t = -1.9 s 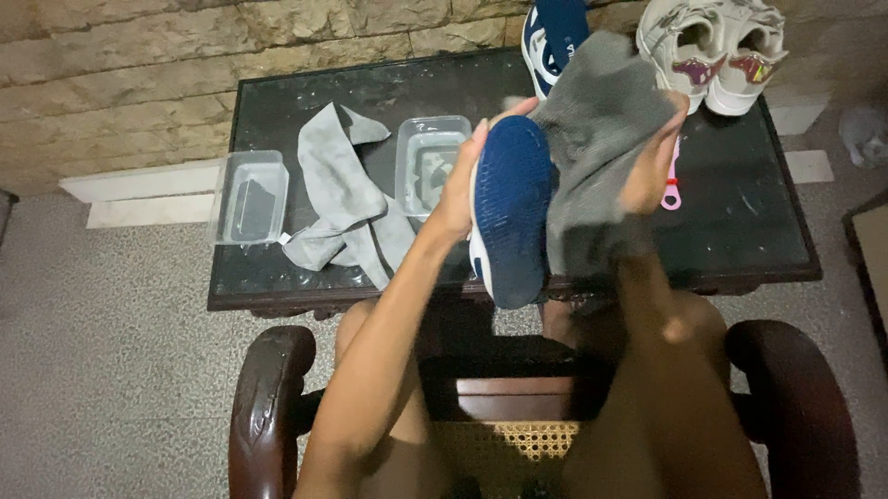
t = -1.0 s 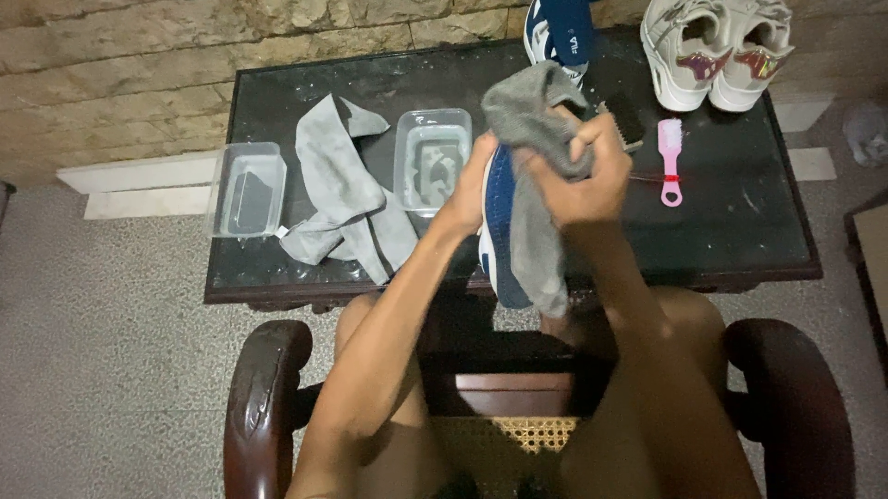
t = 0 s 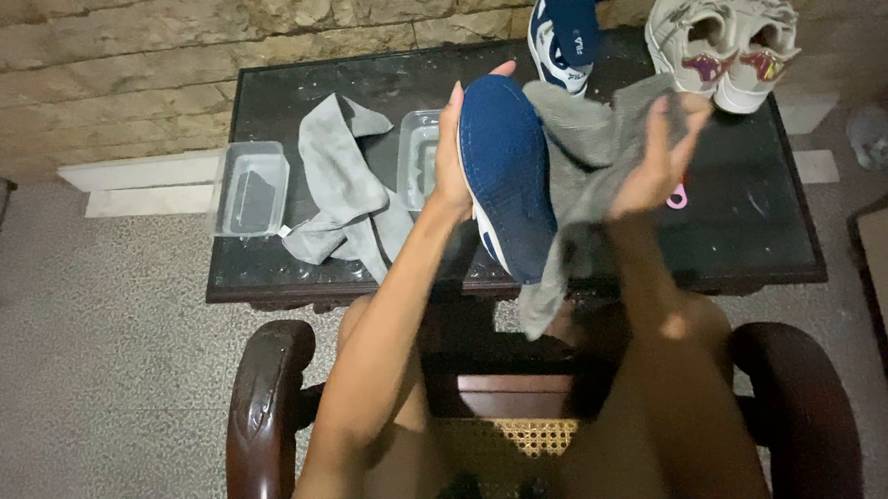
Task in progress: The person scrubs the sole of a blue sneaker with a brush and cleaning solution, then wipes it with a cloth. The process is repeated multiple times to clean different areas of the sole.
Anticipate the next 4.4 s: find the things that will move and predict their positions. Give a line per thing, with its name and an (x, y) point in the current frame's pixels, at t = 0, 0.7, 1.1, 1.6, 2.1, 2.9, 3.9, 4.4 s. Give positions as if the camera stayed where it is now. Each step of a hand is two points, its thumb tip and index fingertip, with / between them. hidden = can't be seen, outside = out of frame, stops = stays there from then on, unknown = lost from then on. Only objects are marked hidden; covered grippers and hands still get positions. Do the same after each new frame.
blue and white sneaker: (505, 177) (500, 175) (502, 175) (508, 177) (500, 172) (522, 176) (497, 156) (508, 165)
dark gray cloth: (583, 173) (534, 273) stops
left hand: (460, 86)/(514, 64) (456, 92)/(498, 72) (462, 96)/(497, 78) (472, 96)/(505, 82) (455, 96)/(478, 75) (477, 96)/(511, 74) (457, 97)/(476, 69) (451, 91)/(486, 65)
right hand: (661, 108)/(690, 95) (498, 175)/(498, 164) (493, 172)/(496, 167) (529, 167)/(530, 167) (507, 164)/(497, 158) (612, 127)/(614, 119) (507, 172)/(510, 178) (613, 115)/(607, 145)

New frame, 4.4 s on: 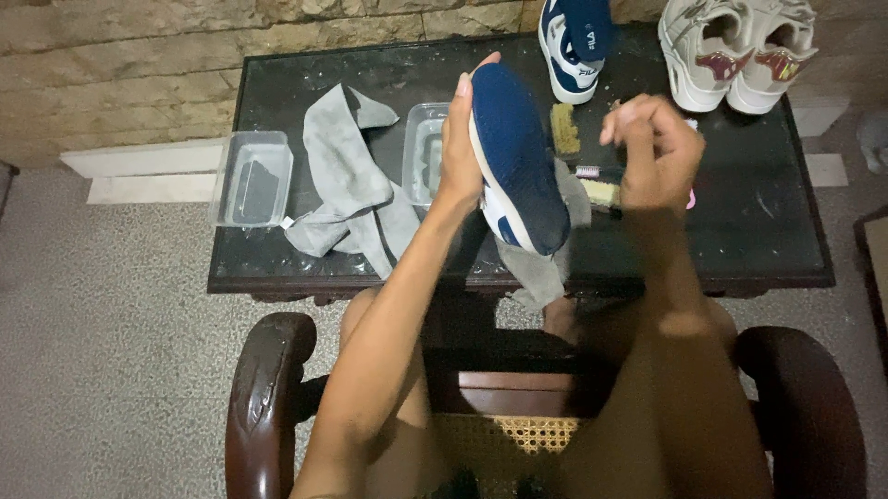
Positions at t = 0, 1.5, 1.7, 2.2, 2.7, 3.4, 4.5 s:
blue and white sneaker: (516, 159) (506, 181) (511, 188) (507, 139) (546, 98) (465, 104) (397, 95)
dark scrub brush with pale yellow bristles: (599, 194) (599, 194) (599, 194) (599, 194) (599, 194) (604, 195) (490, 144)
left hand: (460, 82)/(497, 56) (461, 91)/(533, 71) (471, 101)/(549, 88) (440, 78)/(486, 74) (505, 120)/(524, 84) (418, 114)/(493, 83) (341, 96)/(406, 76)
right hand: (626, 110)/(618, 141) (539, 167)/(550, 117) (516, 221)/(549, 95) (501, 211)/(547, 106) (568, 155)/(585, 97) (609, 221)/(620, 180) (490, 158)/(470, 124)

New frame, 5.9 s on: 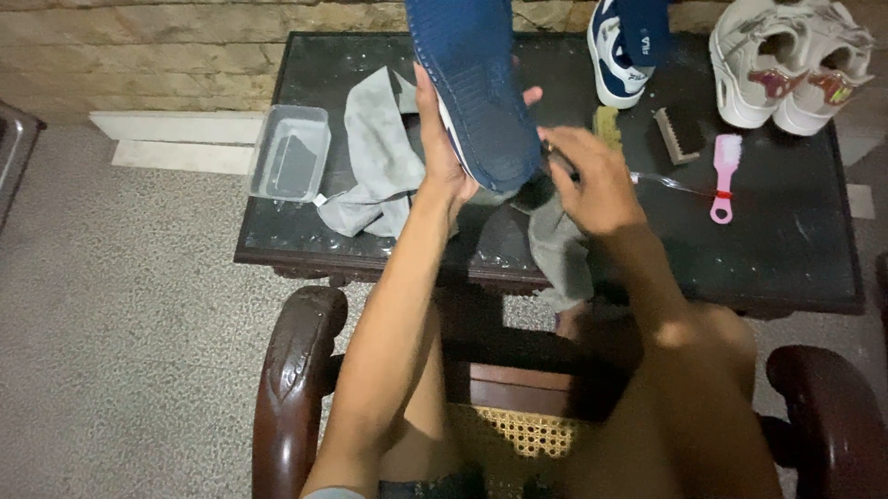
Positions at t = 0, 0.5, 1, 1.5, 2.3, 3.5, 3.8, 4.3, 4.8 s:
blue and white sneaker: (475, 83) (469, 87) (494, 99) (523, 123) (576, 131) (571, 132) (585, 130) (575, 145) (573, 139)
dark scrub brush with pale yellow bristles: (558, 159) (537, 159) (549, 174) (600, 122) (596, 152) (567, 176) (568, 183) (619, 153) (610, 151)
left hand: (419, 74)/(506, 60) (413, 77)/(502, 54) (459, 107)/(527, 72) (493, 125)/(521, 101) (559, 106)/(577, 80) (563, 113)/(571, 81) (545, 129)/(557, 94) (565, 111)/(578, 87) (565, 112)/(574, 73)
right hand: (554, 165)/(538, 130) (552, 185)/(533, 153) (562, 199)/(546, 185) (593, 148)/(628, 76) (570, 160)/(591, 132) (533, 181)/(550, 164) (530, 182)/(548, 170) (581, 137)/(597, 126) (579, 138)/(595, 127)

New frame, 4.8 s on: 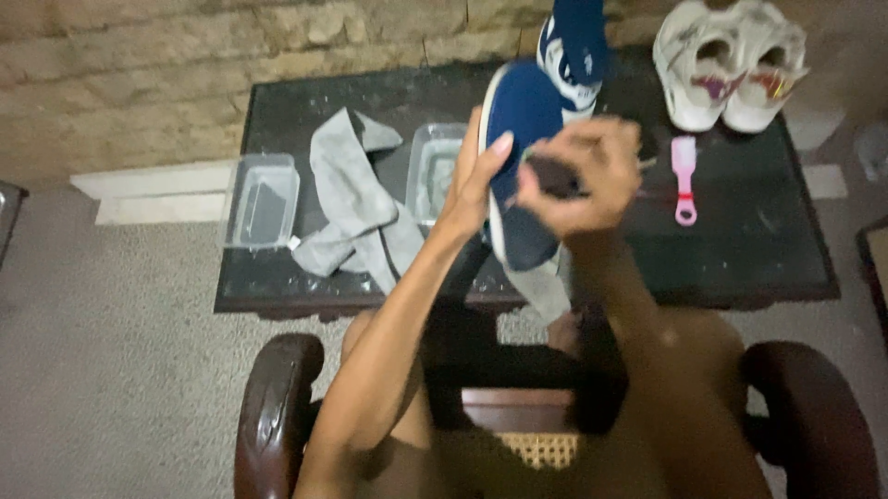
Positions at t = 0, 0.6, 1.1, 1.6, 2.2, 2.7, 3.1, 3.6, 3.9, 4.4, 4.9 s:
blue and white sneaker: (519, 164) (521, 157) (526, 152) (531, 146) (535, 155) (532, 155) (541, 166) (537, 168) (532, 167) (529, 161) (531, 181)
dark scrub brush with pale yellow bristles: (555, 172) (563, 163) (523, 209) (541, 187) (548, 185) (544, 183) (547, 194) (541, 199) (540, 196) (537, 194) (573, 171)
left hand: (505, 140)/(513, 100) (532, 148)/(514, 114) (524, 140)/(512, 118) (517, 122)/(511, 116) (526, 132)/(503, 69) (513, 126)/(520, 126) (522, 122)/(533, 119) (523, 122)/(531, 128) (515, 122)/(524, 139) (529, 103)/(542, 107) (510, 121)/(524, 131)
right hand: (524, 162)/(535, 151) (526, 157)/(544, 140) (485, 209)/(492, 202) (499, 177)/(508, 175) (510, 170)/(515, 171) (507, 171)/(510, 175) (509, 187)/(511, 188) (495, 193)/(501, 194) (499, 194)/(504, 190) (493, 183)/(497, 188) (537, 146)/(539, 151)

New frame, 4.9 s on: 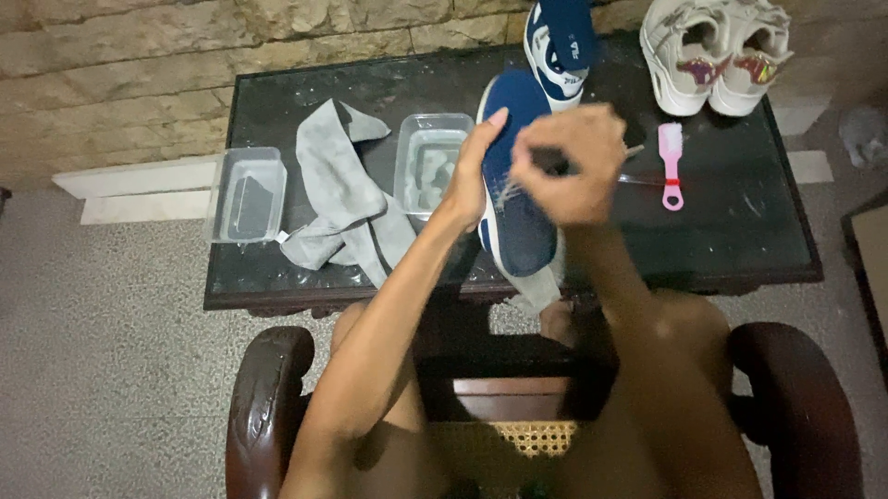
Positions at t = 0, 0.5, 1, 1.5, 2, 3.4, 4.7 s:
blue and white sneaker: (516, 172) (518, 153) (519, 182) (514, 156) (519, 171) (523, 190) (514, 174)
dark scrub brush with pale yellow bristles: (555, 159) (516, 198) (561, 169) (512, 195) (566, 158) (584, 124) (567, 148)
left hand: (493, 112)/(508, 122) (506, 108)/(539, 138) (502, 107)/(531, 139) (494, 98)/(522, 119) (502, 114)/(519, 141) (514, 144)/(522, 172) (504, 129)/(523, 124)
right hand: (519, 135)/(520, 139) (465, 205)/(473, 215) (508, 159)/(516, 160) (454, 206)/(459, 217) (525, 133)/(529, 140) (535, 90)/(545, 100) (544, 140)/(553, 84)

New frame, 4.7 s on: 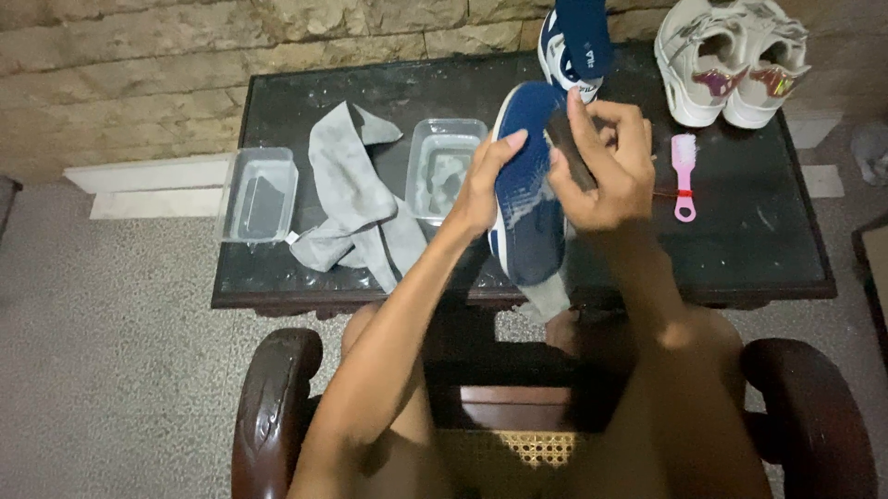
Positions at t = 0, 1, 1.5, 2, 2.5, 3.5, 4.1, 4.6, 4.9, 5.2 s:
blue and white sneaker: (527, 183) (512, 193) (511, 180) (503, 175) (526, 165) (522, 177) (525, 175) (533, 170) (536, 174) (525, 163)
dark scrub brush with pale yellow bristles: (583, 159) (568, 176) (575, 144) (514, 173) (522, 207) (562, 179) (541, 197) (543, 193) (546, 192) (537, 201)
left hand: (519, 138)/(537, 133) (510, 149)/(526, 145) (479, 120)/(521, 125) (479, 130)/(494, 113) (508, 107)/(535, 114) (500, 122)/(529, 111) (503, 124)/(536, 132) (513, 163)/(513, 110) (525, 115)/(535, 112) (516, 96)/(547, 100)
right hand: (559, 150)/(572, 96) (534, 172)/(532, 129) (537, 145)/(531, 113) (497, 196)/(473, 189) (478, 217)/(479, 207) (523, 163)/(529, 160) (515, 188)/(508, 188) (512, 166)/(524, 166) (501, 179)/(514, 179) (488, 199)/(505, 201)

